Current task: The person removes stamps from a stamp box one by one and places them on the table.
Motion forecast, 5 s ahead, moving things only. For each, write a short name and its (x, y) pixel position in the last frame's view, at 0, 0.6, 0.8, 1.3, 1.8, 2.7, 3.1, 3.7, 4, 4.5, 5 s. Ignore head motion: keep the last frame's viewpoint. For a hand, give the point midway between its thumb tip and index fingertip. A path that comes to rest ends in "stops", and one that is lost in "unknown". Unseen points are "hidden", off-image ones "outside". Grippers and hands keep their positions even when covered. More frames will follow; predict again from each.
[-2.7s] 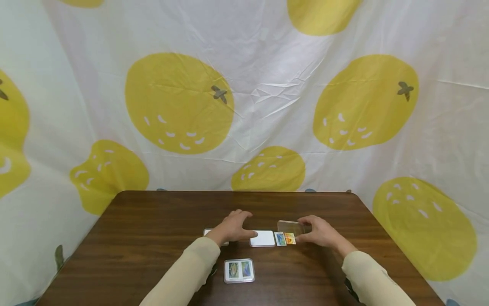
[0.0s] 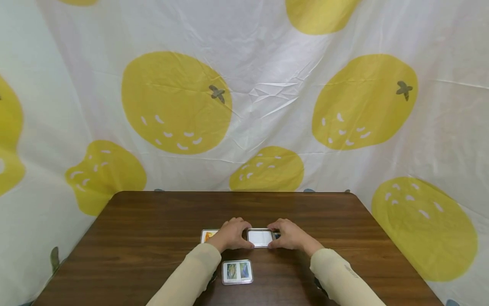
left hand: (255, 233) (255, 234) (255, 234) (255, 234) (255, 234) (252, 224) (249, 222) (243, 224) (241, 227) (237, 237) (230, 252)
right hand: (269, 232) (269, 234) (269, 234) (269, 234) (270, 234) (269, 216) (267, 218) (261, 222) (258, 228) (252, 240) (250, 251)

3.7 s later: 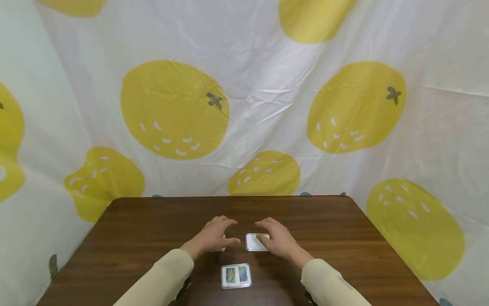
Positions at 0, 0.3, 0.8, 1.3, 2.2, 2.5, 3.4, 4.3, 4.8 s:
left hand: (241, 227) (239, 230) (235, 239) (229, 255) (229, 270) stops
right hand: (259, 225) (255, 231) (250, 242) (248, 253) (244, 266) stops

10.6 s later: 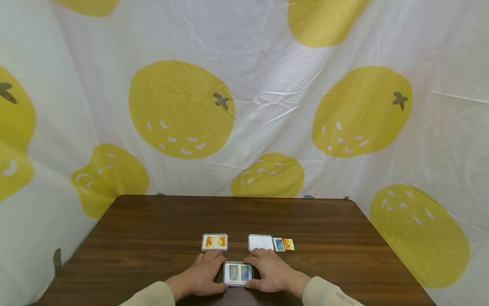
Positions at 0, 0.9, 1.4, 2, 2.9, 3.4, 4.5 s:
clear plastic box lid: (238, 273) (241, 270) (258, 267) (285, 268) (311, 273) stops
right hand: (246, 266) (250, 262) (264, 260) (290, 261) (314, 265) (314, 267) (281, 242)

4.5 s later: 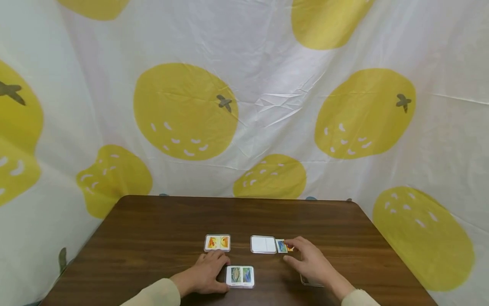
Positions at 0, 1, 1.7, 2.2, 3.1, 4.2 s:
right hand: (284, 244) (256, 251) (252, 261) stops

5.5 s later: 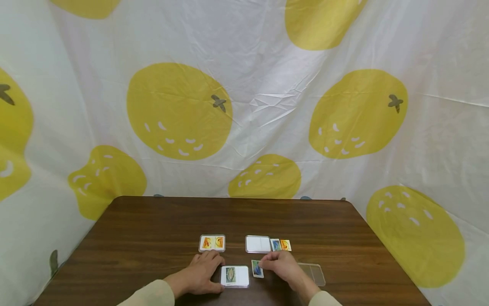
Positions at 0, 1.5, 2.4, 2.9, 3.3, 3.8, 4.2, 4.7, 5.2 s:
right hand: (263, 258) (264, 257) (257, 256) (248, 257) (244, 257) (239, 259) (237, 262) stops

